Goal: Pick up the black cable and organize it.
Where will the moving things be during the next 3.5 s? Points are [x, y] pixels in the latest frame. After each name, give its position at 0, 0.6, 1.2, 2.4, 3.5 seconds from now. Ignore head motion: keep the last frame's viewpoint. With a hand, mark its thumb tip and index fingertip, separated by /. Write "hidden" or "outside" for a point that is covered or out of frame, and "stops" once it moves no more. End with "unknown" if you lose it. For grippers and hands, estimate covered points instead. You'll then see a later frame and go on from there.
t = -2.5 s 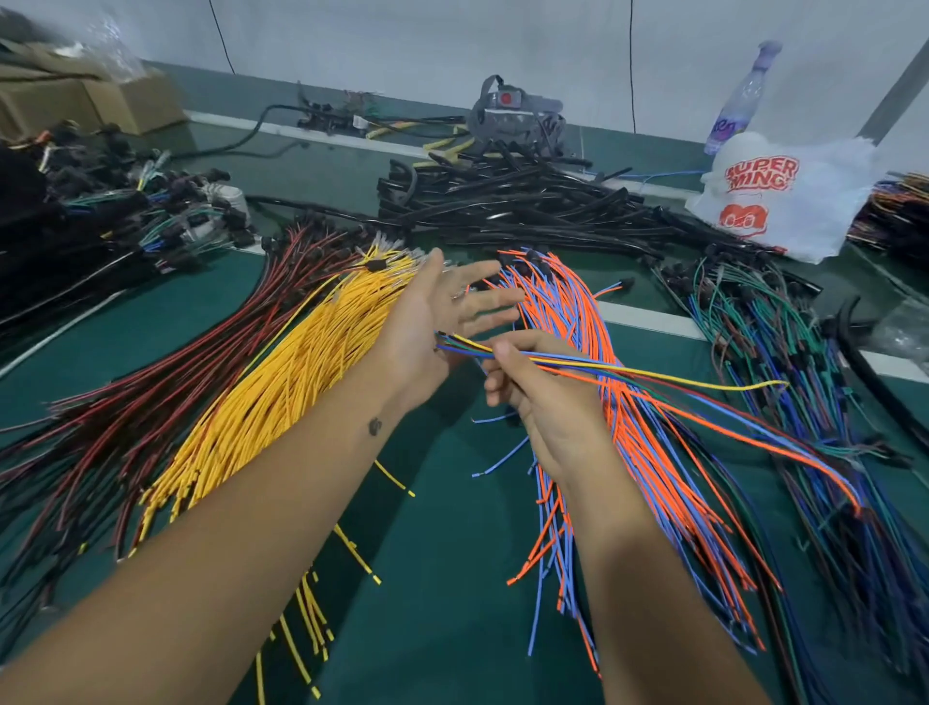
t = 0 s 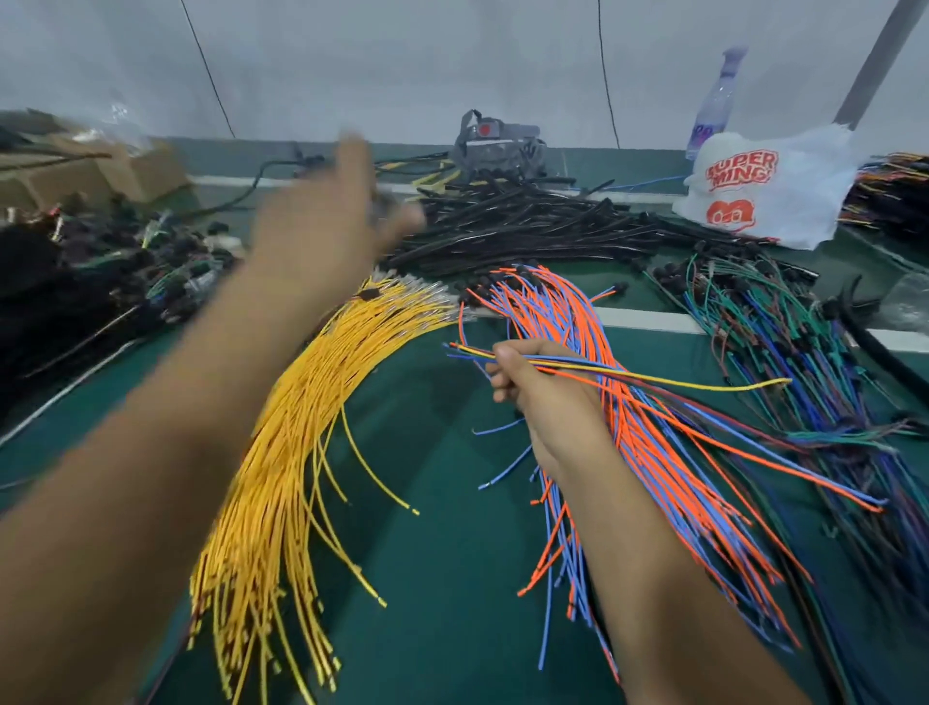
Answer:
multicolored wire bundle: [660, 387] [649, 381] [666, 410] [665, 412] [667, 403]
black cable sleeve: [327, 233] [281, 458] [271, 456] [294, 436] [311, 419]
left hand: [411, 215]/[356, 185] [459, 345]/[481, 355] [447, 352]/[446, 363] [472, 362]/[473, 371] [484, 379]/[466, 375]
right hand: [498, 353]/[495, 355] [495, 350]/[492, 353] [500, 350]/[502, 354] [507, 356]/[505, 356] [523, 326]/[503, 363]

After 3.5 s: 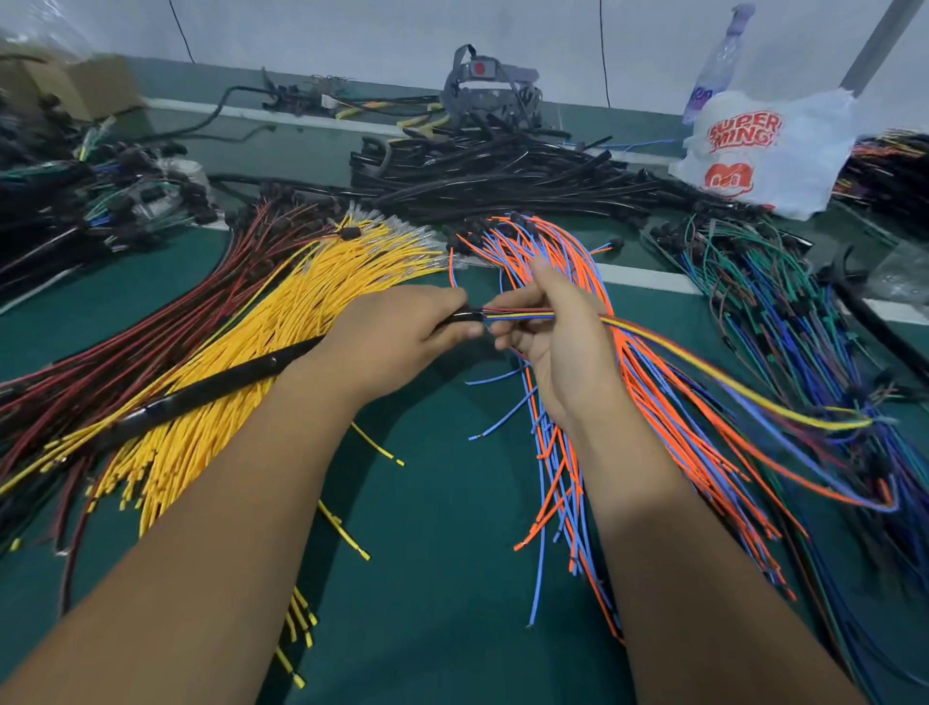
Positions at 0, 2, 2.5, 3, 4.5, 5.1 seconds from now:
multicolored wire bundle: [675, 353] [648, 303] [610, 304] [572, 306] [503, 293] [478, 307]
black cable sleeve: [283, 360] [285, 353] [292, 354] [271, 334] [310, 277] [302, 298]
left hand: [477, 324]/[456, 322] [494, 323]/[463, 326] [486, 293]/[487, 284] [419, 305]/[379, 318] [455, 287]/[431, 281] [467, 314]/[466, 277]
right hand: [523, 268]/[500, 306] [573, 240]/[536, 273] unknown

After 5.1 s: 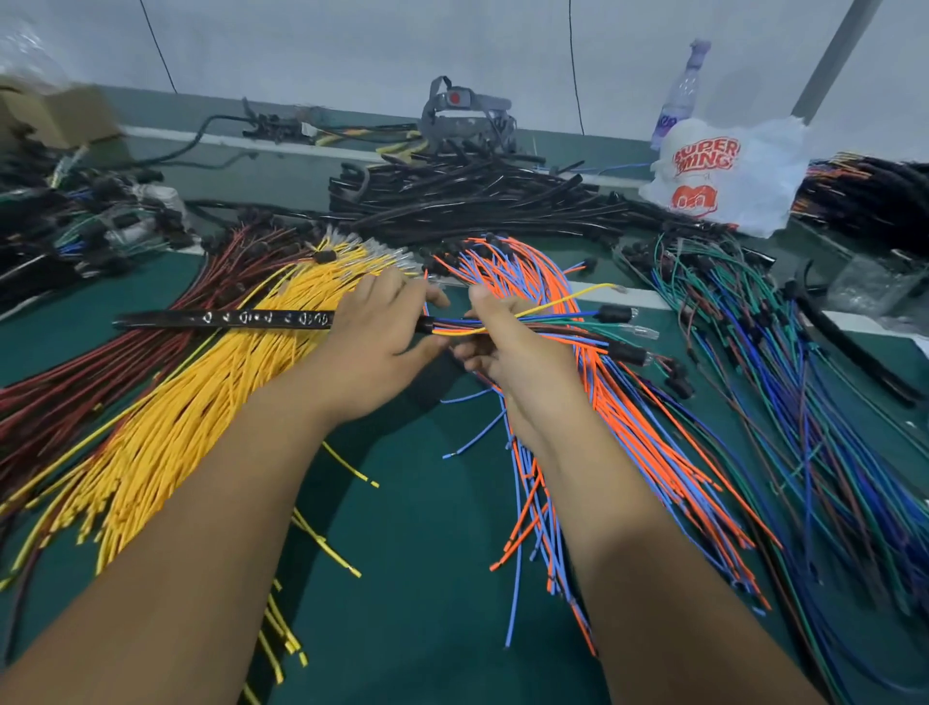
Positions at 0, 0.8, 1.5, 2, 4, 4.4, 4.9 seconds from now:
multicolored wire bundle: [453, 326] [449, 329] [463, 325] [474, 299] [301, 375] [275, 372] [250, 381]
black cable sleeve: [276, 320] [267, 350] [273, 354] [289, 346] [279, 379] [252, 377] [250, 381]
left hand: [442, 332]/[441, 296] [456, 337]/[427, 332] [463, 333]/[469, 331] [459, 305]/[470, 295] [479, 336]/[467, 332] [448, 323]/[450, 313] [463, 338]/[453, 314]
right hand: [470, 289]/[467, 314] [459, 291]/[479, 341] [496, 275]/[480, 325] [538, 258]/[516, 279] [530, 277]/[494, 292] [522, 293]/[510, 310] [524, 297]/[519, 304]

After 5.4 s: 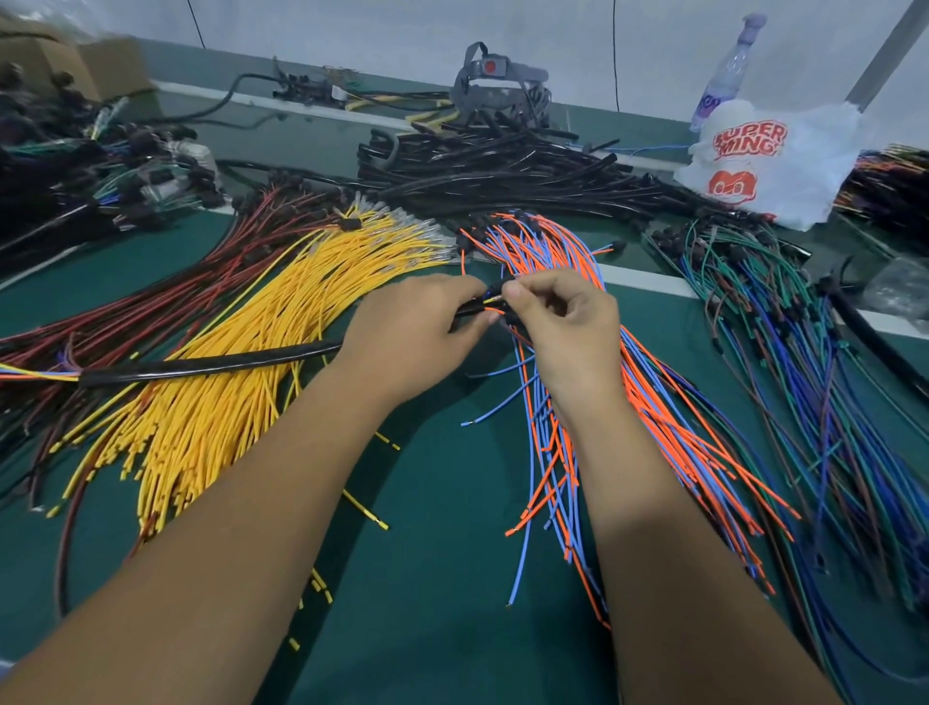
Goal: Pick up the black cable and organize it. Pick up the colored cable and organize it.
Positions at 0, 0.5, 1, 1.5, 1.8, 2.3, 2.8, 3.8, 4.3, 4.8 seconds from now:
multicolored wire bundle: [283, 355] [286, 354] [267, 327] outside hidden hidden hidden hidden hidden hidden
black cable sleeve: [283, 355] [279, 356] [295, 321] outside hidden hidden hidden hidden hidden hidden
multicolored wire bundle: hidden hidden hidden hidden hidden hidden hidden [511, 425] [494, 446] [491, 446]
left hand: [494, 307]/[474, 312] [484, 291]/[485, 279] [441, 290]/[406, 313] outside [216, 213]/[202, 219] [195, 213]/[204, 216] [337, 251]/[361, 254] [349, 255]/[349, 265] [468, 297]/[475, 296] [466, 261]/[495, 276]
right hand: [508, 288]/[508, 285] [518, 287]/[518, 281] [550, 266]/[558, 244] [349, 233]/[314, 221] [324, 324]/[304, 329] [350, 309]/[320, 306] [358, 222]/[326, 225] [514, 260]/[470, 288] [480, 264]/[461, 287] [470, 290]/[450, 302]

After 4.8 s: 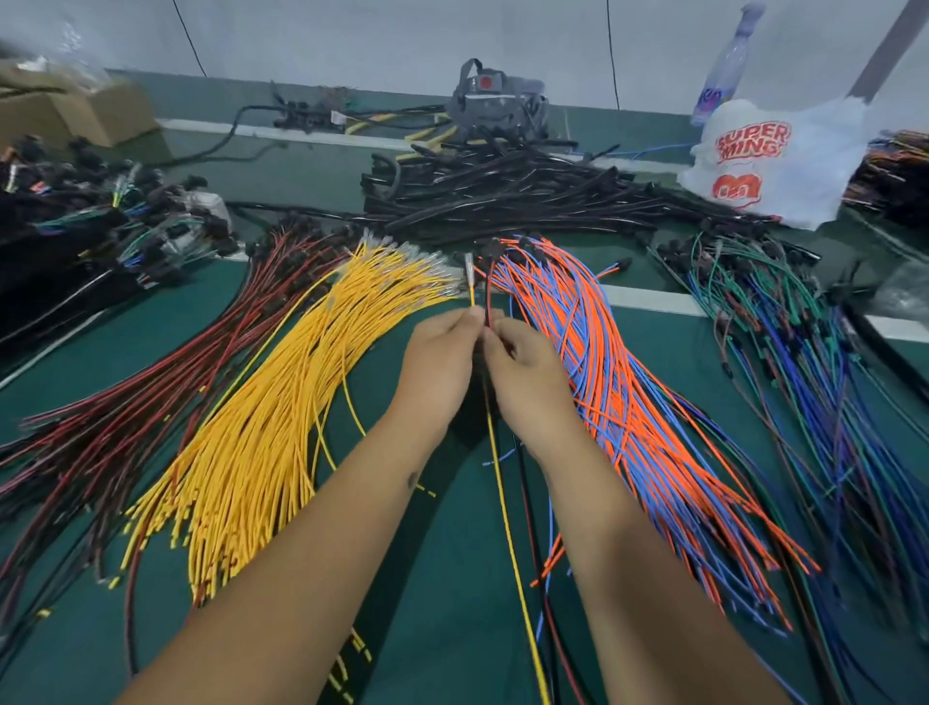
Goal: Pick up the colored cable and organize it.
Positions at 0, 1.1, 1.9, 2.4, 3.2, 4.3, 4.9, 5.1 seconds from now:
multicolored wire bundle: [511, 487] [478, 465] [445, 450] [312, 358] [522, 503] [518, 485] [520, 475] [518, 472]
left hand: [476, 308]/[505, 322] [417, 300]/[453, 295] [417, 261]/[437, 281] [259, 118]/[274, 133] [514, 309]/[524, 340] [507, 306]/[530, 341] stops
right hand: [482, 333]/[463, 349] [458, 362]/[474, 371] [417, 353]/[438, 389] [267, 393]/[257, 448] [757, 397]/[789, 389] [743, 356]/[760, 377] [712, 317]/[712, 314] [667, 343]/[668, 359]

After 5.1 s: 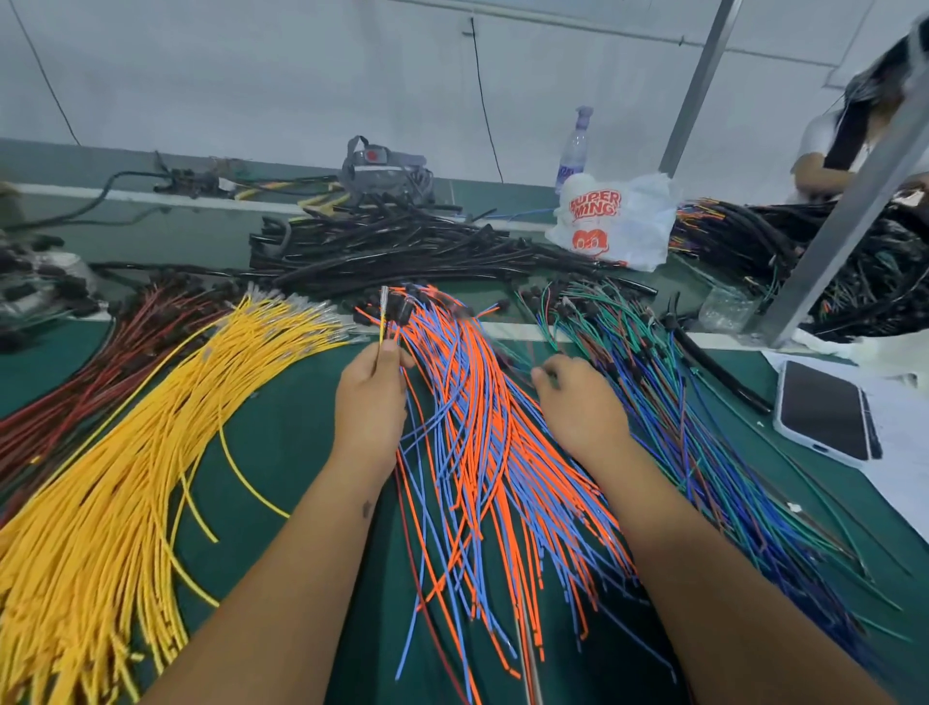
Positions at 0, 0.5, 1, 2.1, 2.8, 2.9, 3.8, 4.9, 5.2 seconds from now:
multicolored wire bundle: [409, 501] [410, 495] [412, 503] [407, 508] [353, 494] [342, 485] [423, 331] [481, 361] [478, 361]
left hand: [384, 343]/[409, 371] [390, 341]/[413, 369] [351, 346]/[380, 360] [378, 354]/[393, 371] [379, 297]/[385, 310] [386, 289]/[390, 304] [358, 365]/[362, 403] [358, 382]/[350, 396] [276, 312]/[333, 355]
right hand: [536, 363]/[541, 379] [559, 322]/[567, 348] [411, 279]/[388, 286] [381, 376]/[370, 371] [323, 422]/[324, 460] [313, 438]/[314, 465] [461, 289]/[446, 308] [425, 335]/[410, 366] [390, 348]/[384, 372]

